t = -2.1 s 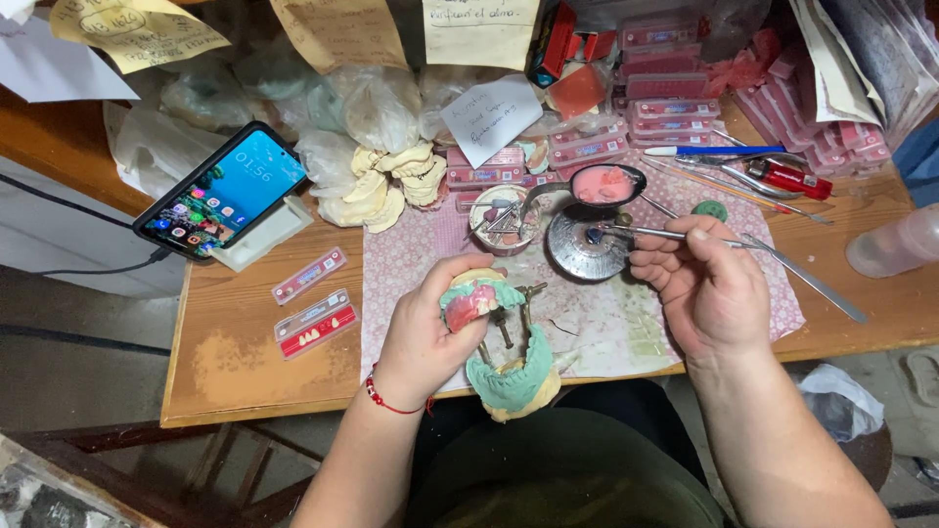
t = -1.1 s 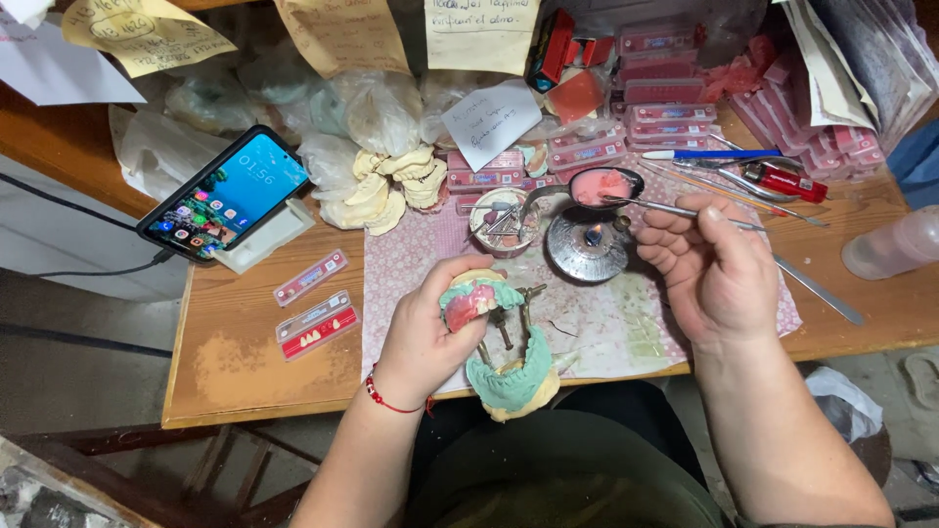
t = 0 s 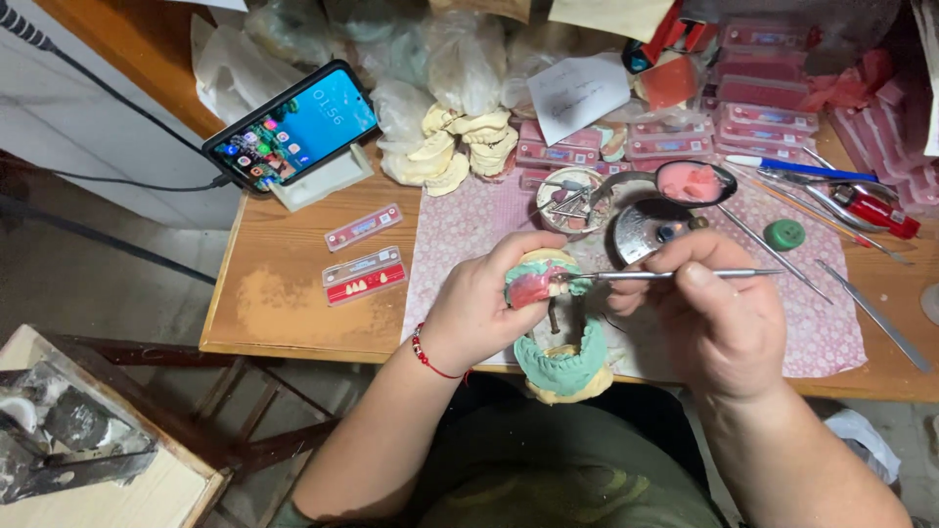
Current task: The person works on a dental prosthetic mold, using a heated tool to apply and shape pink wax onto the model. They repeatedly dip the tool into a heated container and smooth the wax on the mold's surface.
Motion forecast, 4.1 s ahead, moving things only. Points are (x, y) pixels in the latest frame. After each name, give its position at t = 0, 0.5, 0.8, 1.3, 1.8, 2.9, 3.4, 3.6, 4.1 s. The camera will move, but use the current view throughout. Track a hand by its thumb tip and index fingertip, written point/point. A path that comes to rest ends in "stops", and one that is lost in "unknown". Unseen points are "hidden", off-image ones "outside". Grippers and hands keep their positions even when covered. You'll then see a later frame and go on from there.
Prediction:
round-handled metal wax spatula: (669, 274) (658, 276) (657, 277) (668, 299) (676, 312) (655, 282) (658, 280) (718, 272) (750, 272)
right hand: (685, 270)/(659, 268) (673, 276)/(649, 271) (675, 276)/(649, 270) (671, 309)/(649, 291) (661, 317)/(640, 313) (677, 282)/(651, 272) (684, 286)/(649, 273) (741, 273)/(700, 257) (749, 265)/(735, 255)

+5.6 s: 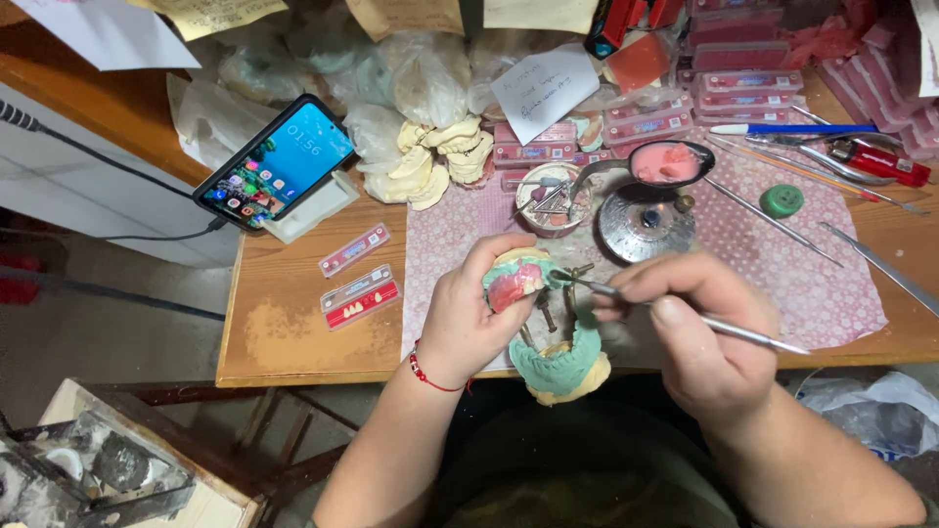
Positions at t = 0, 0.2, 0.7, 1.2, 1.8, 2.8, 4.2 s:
round-handled metal wax spatula: (682, 314) (667, 306) (660, 305) (643, 279) (628, 272) (631, 286) (625, 303)
right hand: (658, 303)/(634, 295) (636, 291)/(609, 291) (629, 291)/(605, 292) (639, 272)/(617, 271) (645, 268)/(616, 264) (622, 281)/(596, 275) (620, 296)/(584, 287)

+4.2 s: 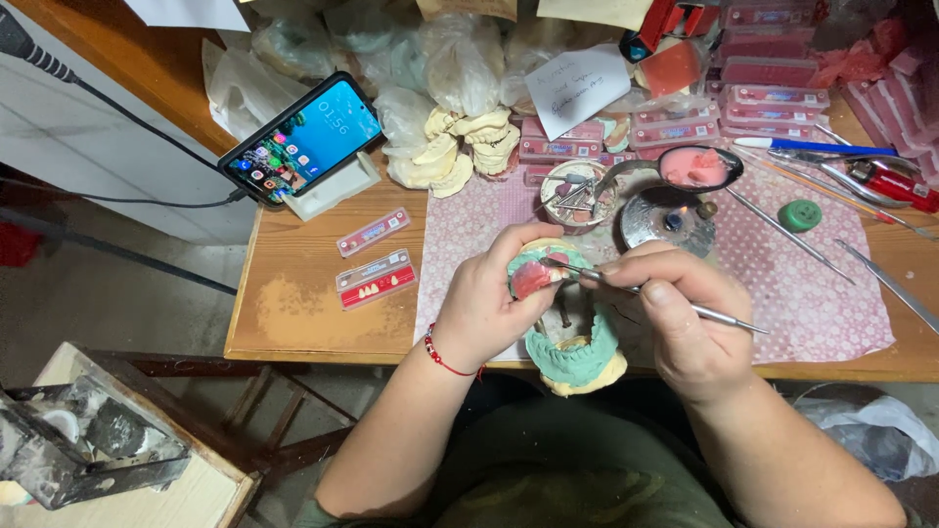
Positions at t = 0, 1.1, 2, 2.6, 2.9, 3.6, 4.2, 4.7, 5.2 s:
dental articulator with green casts: (563, 314) (564, 316) (565, 312) (549, 315) (539, 326) (516, 356) stops
round-handled metal wax spatula: (656, 296) (666, 301) (720, 289) (778, 233) (781, 234) (784, 234) (691, 310) (704, 337) (704, 332)
left hand: (553, 285)/(555, 234) (554, 281)/(558, 228) (545, 285)/(548, 231) (546, 272)/(551, 228) (536, 266)/(545, 227) (555, 307)/(573, 279) (559, 309)/(579, 287) stops
right hand: (652, 289)/(614, 279) (659, 301)/(620, 284) (714, 288)/(691, 265) (786, 213)/(756, 217) (790, 216)/(761, 220) (790, 215)/(764, 219) (695, 313)/(668, 309) (694, 339)/(667, 330) (695, 336)/(670, 328)

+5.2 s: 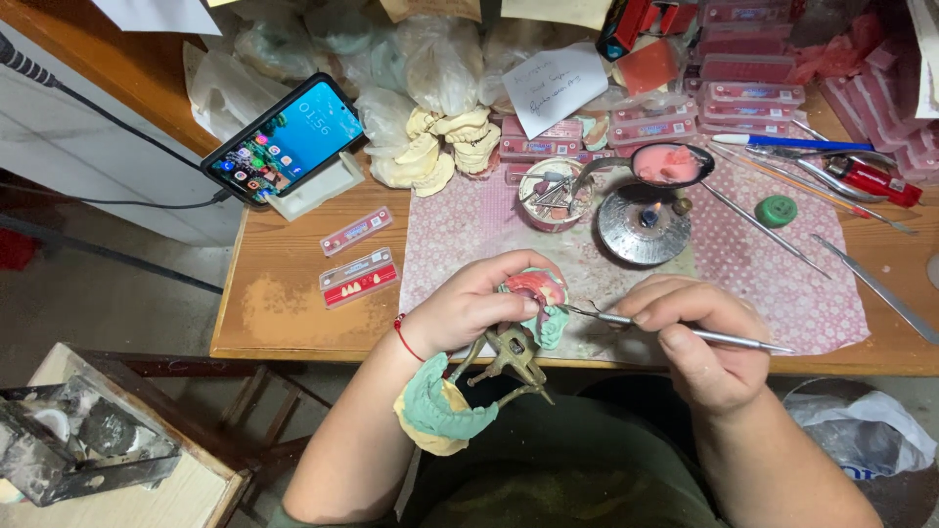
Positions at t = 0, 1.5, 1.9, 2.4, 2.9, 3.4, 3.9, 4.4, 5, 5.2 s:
dental articulator with green casts: (491, 356) (525, 301) (527, 311) (523, 311) (535, 312) (528, 310) stops
round-handled metal wax spatula: (675, 329) (807, 261) (830, 257) (731, 266) (736, 272) (611, 349) (593, 340) (590, 342) (586, 342) (581, 346)
left hand: (539, 308)/(558, 286) (507, 261)/(504, 218) (523, 296)/(507, 239) (532, 291)/(550, 244) (520, 278)/(537, 236) (512, 280)/(535, 235) (513, 273)/(534, 232) (509, 280)/(534, 234) stops
right hand: (666, 332)/(643, 325) (747, 226)/(790, 237) (804, 225)/(802, 210) (716, 247)/(704, 236) (731, 252)/(715, 235) (569, 329)/(606, 335) (558, 321)/(585, 330) (551, 321)/(587, 333) (546, 314)/(583, 329) (539, 317)/(578, 332)

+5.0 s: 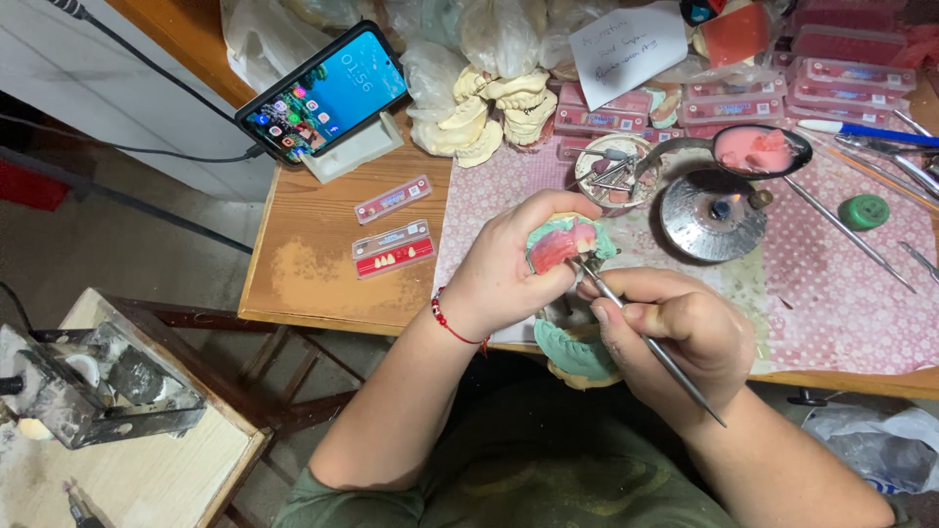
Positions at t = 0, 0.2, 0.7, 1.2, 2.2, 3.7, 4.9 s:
dental articulator with green casts: (574, 301) (573, 300) (568, 299) (569, 302) (578, 309) (576, 299) (592, 334)
round-handled metal wax spatula: (648, 342) (642, 345) (617, 352) (613, 350) (546, 259) outside (821, 258)
left hand: (559, 268)/(592, 215) (562, 266)/(593, 215) (584, 245)/(594, 216) (587, 249)/(593, 220) (569, 263)/(564, 251) (575, 269)/(568, 211) (664, 313)/(642, 286)
right hand: (604, 306)/(646, 327) (595, 308)/(641, 330) (585, 321)/(597, 324) (581, 334)/(599, 332) (551, 255)/(552, 267) outside outside

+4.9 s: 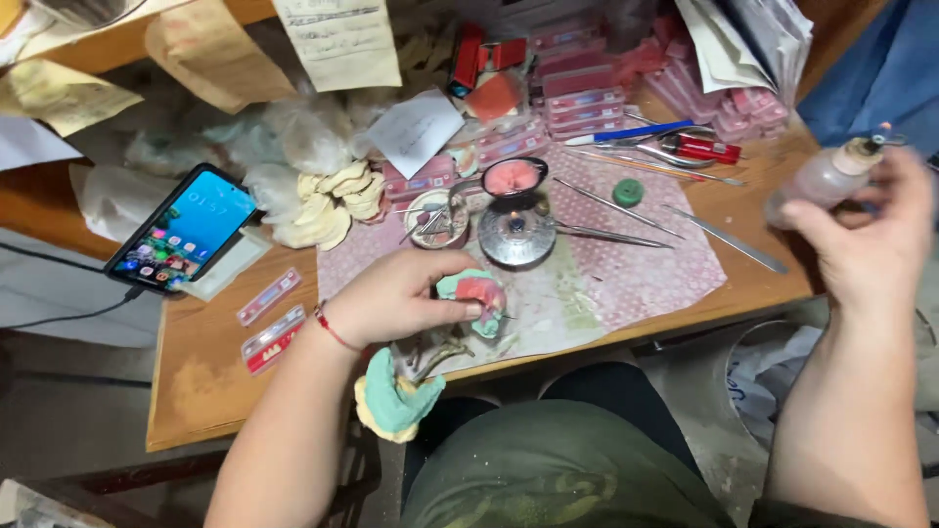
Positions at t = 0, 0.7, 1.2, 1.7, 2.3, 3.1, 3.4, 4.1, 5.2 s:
dental articulator with green casts: (437, 349) (419, 333) (418, 332) (418, 334) (420, 334) (416, 338) (417, 336) (412, 342) (411, 343)
translucent plastic alcohol torch bottle: (825, 179) (551, 303) (524, 304) (525, 304) (830, 177) (759, 199) stops
flat metal wax knife: (731, 242) (731, 242) (731, 242) (731, 242) (731, 242) (713, 225) (669, 251) (519, 287) (514, 290)
left hand: (482, 313)/(468, 298) (472, 303)/(492, 285) (472, 301)/(486, 292) (469, 303)/(490, 291) (473, 299)/(474, 299) stops
right hand: (785, 208)/(877, 147) (558, 352)/(564, 279) (539, 351)/(540, 283) (540, 349)/(541, 282) (801, 196)/(845, 162) (745, 240)/(721, 219) (671, 260)/(649, 244) (507, 305)/(547, 281) (503, 311)/(546, 282)

